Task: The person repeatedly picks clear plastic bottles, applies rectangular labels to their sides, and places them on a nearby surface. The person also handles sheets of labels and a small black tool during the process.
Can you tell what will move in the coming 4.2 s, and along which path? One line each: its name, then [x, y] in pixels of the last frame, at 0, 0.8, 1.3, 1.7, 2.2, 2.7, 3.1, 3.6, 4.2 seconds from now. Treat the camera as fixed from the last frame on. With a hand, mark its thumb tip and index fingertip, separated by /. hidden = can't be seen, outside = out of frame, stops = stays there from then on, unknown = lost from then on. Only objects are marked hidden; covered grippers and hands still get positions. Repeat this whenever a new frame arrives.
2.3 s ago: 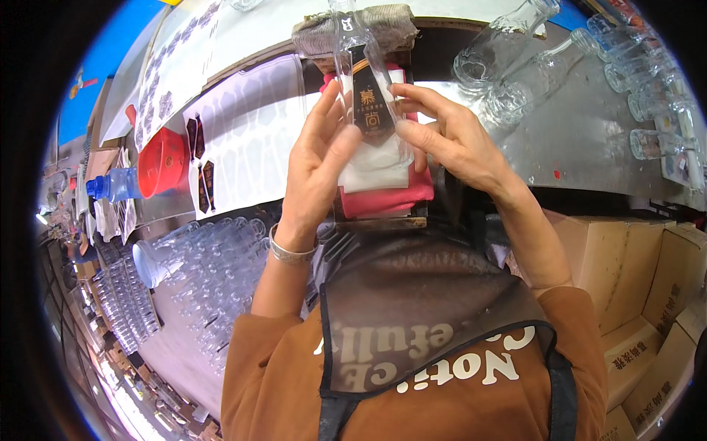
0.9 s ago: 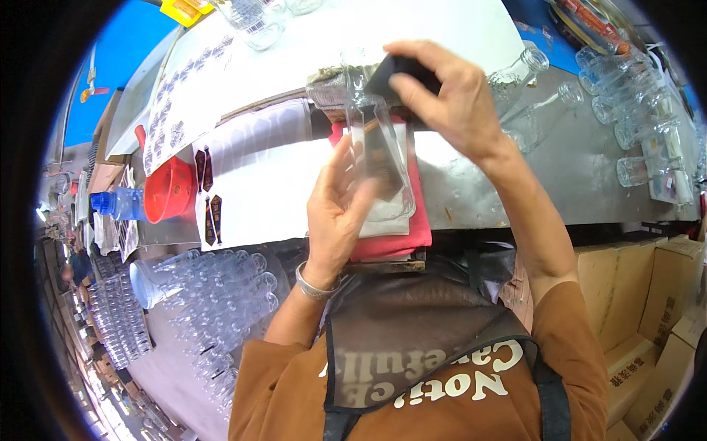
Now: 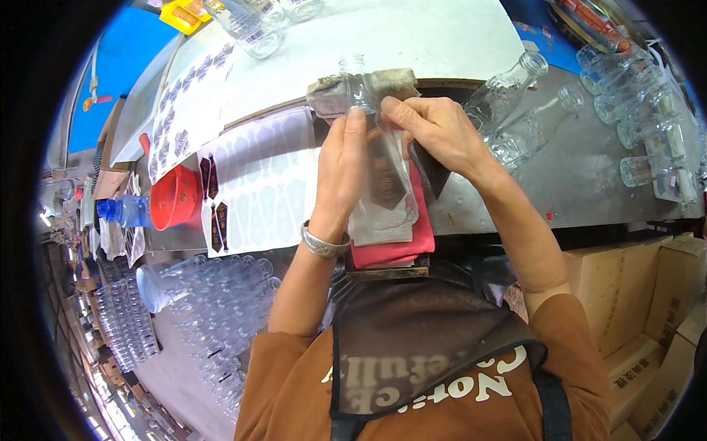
black scraper card: [431, 171] [428, 169] [406, 93] [389, 87] [377, 175] [422, 110] [454, 202] [425, 223] [433, 159]
left hand: [350, 111]/[372, 129] [353, 109]/[381, 122] [360, 116]/[374, 123] [363, 114]/[376, 123] [317, 146]/[323, 128] [331, 137]/[336, 117] [373, 110]/[369, 123] [378, 172]/[341, 134] [395, 182]/[346, 132]
right hand: [381, 102]/[390, 125] [373, 106]/[386, 133] [411, 88]/[406, 64] [391, 80]/[380, 56] [379, 155]/[364, 144] [411, 113]/[400, 94] [447, 171]/[433, 175] [392, 178]/[396, 158] [434, 134]/[424, 116]

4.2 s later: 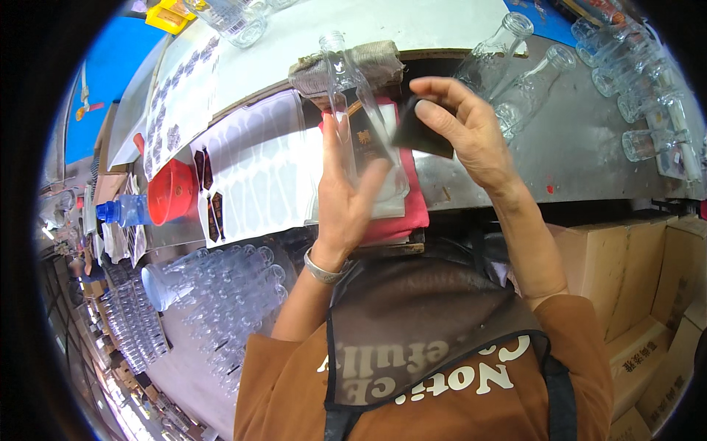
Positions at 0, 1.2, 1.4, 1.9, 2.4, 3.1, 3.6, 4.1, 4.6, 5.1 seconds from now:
clear bottle: [362, 130] [369, 129] [370, 130] [365, 127] [361, 125] [364, 131] [369, 122] [382, 116] [376, 112] [375, 116]
black scraper card: [422, 130] [399, 80] [397, 74] [377, 137] [353, 150] [420, 226] hidden hidden hidden hidden
barcode label: hidden hidden hidden hidden hidden hidden [161, 145] [169, 137] [186, 97] [192, 94]
left hand: [382, 155]/[331, 108] [374, 133]/[344, 75] [371, 135]/[342, 77] [355, 163]/[306, 105] [391, 206]/[314, 132] [392, 191]/[315, 129] [400, 204]/[347, 143] [212, 134]/[181, 131] [221, 82]/[203, 82] [172, 161]/[164, 157]
right hand: [421, 104]/[410, 88] [404, 70]/[404, 47] [399, 63]/[405, 39] [401, 127]/[385, 117] [358, 147]/[344, 135] [421, 221]/[405, 205] [416, 181]/[416, 155] [435, 167]/[432, 145] [430, 173]/[427, 150] [428, 178]/[423, 144]

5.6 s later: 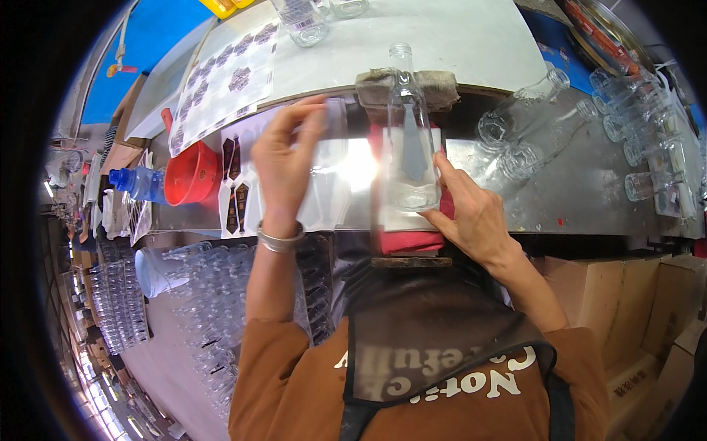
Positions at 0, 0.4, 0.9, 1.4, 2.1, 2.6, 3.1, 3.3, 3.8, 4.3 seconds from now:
clear bottle: [411, 138] [401, 125] [399, 140] [397, 134] [397, 136] [403, 136] [421, 139] [410, 141] [396, 147] [395, 139]
black scraper card: hidden hidden [477, 221] [455, 221] [448, 160] [445, 128] [440, 90] [398, 144] [424, 207] hidden
barcode label: [329, 117] [420, 150] [416, 155] [410, 153] [412, 152] [420, 153] [427, 154] [418, 163] [398, 164] hidden
left hand: [318, 114]/[320, 107] [428, 197]/[432, 175] [399, 154]/[396, 115] [406, 168]/[404, 128] [407, 169]/[404, 128] [418, 216]/[374, 139] [425, 212]/[357, 139] [412, 214]/[354, 146] [395, 216]/[372, 157] [364, 87]/[353, 55]
right hand: [429, 212]/[439, 154] [431, 210]/[440, 150] [442, 164]/[439, 139] [420, 170]/[426, 134] [451, 152]/[442, 134] [421, 173]/[416, 165] [425, 86]/[423, 82] [415, 142]/[420, 135] [445, 223]/[438, 207] [415, 137]/[421, 128]

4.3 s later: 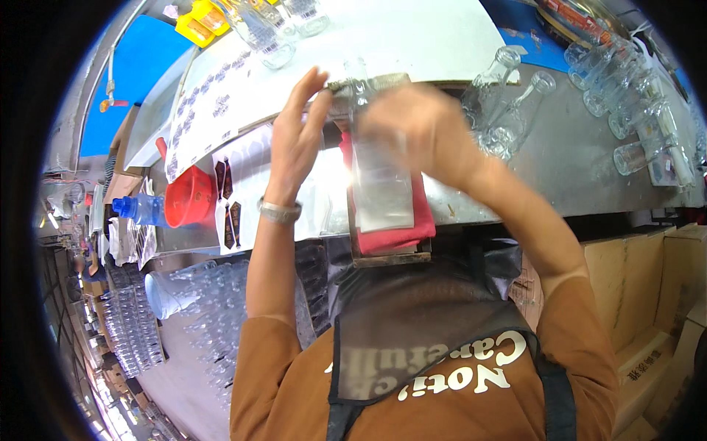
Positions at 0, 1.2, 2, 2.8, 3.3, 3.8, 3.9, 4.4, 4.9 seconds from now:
clear bottle: [373, 143] [329, 2] [344, 15] [344, 15] [344, 15] hidden hidden hidden hidden
clear bottle: [514, 116] [514, 116] [384, 150] [407, 147] [403, 148] [396, 149] [390, 148] [385, 149] [379, 142]
black scraper card: hidden [589, 167] [439, 182] [457, 235] [455, 242] hidden hidden hidden hidden
black tie-shaped label: [228, 181] [228, 181] [228, 181] [233, 178] [251, 173] [291, 218] [288, 221] [373, 144] [378, 151]
left hand: [327, 99]/[316, 71] outside [381, 156]/[359, 123] [277, 177]/[245, 174] [281, 195]/[258, 183] [291, 243]/[289, 232] [279, 225]/[284, 222] [380, 188]/[381, 178] [376, 159]/[370, 116]
right hand: [375, 139]/[378, 129] [590, 107]/[591, 83] [401, 125]/[408, 99] [442, 189]/[438, 168] [439, 189]/[435, 170] [416, 216]/[414, 158] [410, 216]/[413, 160] [410, 217]/[411, 157] [390, 170]/[397, 138]

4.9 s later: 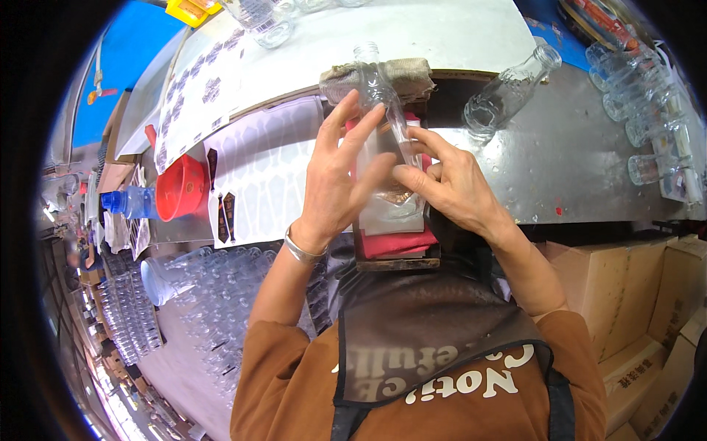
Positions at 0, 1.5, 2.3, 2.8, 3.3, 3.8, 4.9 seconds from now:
clear bottle: [387, 132] [388, 147] [390, 141] [391, 142] [391, 145] [389, 139] [388, 139]
black scraper card: hidden [447, 219] [464, 165] [455, 160] [396, 78] hidden [406, 231]
black tie-shaped label: [389, 149] [394, 162] [396, 158] [400, 158] [400, 158] [394, 149] [393, 156]
left hand: [385, 156]/[380, 106] [382, 170]/[360, 129] [370, 153]/[352, 103] [389, 148]/[379, 102] [386, 149]/[350, 89] [409, 221]/[347, 133] [397, 221]/[352, 145]
right hand: [400, 169]/[409, 131] [406, 168]/[408, 142] [476, 119]/[446, 135] [462, 130]/[444, 125] [400, 58]/[388, 38] [411, 210]/[388, 201] [420, 209]/[404, 193]

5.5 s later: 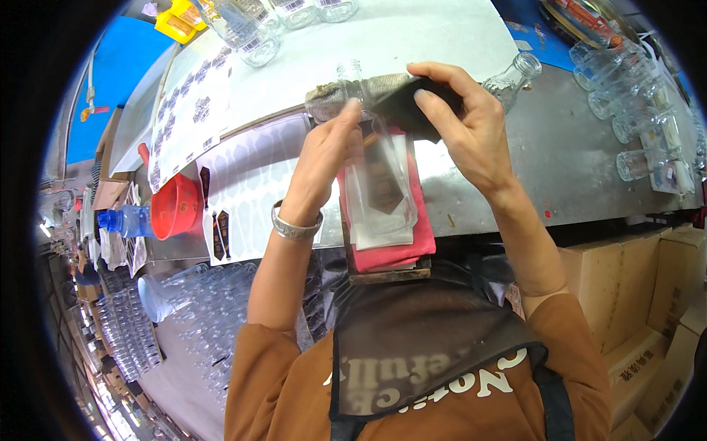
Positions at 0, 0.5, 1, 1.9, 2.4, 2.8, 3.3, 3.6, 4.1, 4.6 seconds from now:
clear bottle: [376, 160] [374, 160] [377, 161] [372, 150] [377, 162] [380, 163] [385, 146] [388, 148] [381, 147] [380, 148]
black scraper card: [414, 108] [414, 172] [419, 172] [405, 128] [393, 96] [452, 208] hidden hidden hidden hidden
black tie-shaped label: [381, 176] [378, 171] [381, 172] [379, 138] [385, 168] [371, 173] [387, 155] [390, 154] [384, 157] [382, 161]
barcode label: hidden hidden hidden hidden hidden hidden [151, 137] [162, 132] [164, 137] [174, 160]
left hand: [349, 107]/[362, 129] [344, 111]/[368, 130] [348, 118]/[380, 126] [358, 220]/[323, 167] [399, 227]/[337, 155] [410, 228]/[341, 155] [313, 174]/[261, 131] [189, 126]/[170, 131] [187, 129]/[172, 129] [190, 162]/[185, 155]
right hand: [424, 95]/[414, 72] [372, 117]/[386, 135] [370, 122]/[381, 141] [376, 197]/[355, 192] [398, 126]/[388, 108] [437, 185]/[420, 192] [433, 193]/[435, 172] [439, 187]/[439, 168] [435, 195]/[431, 174] [423, 234]/[421, 179]

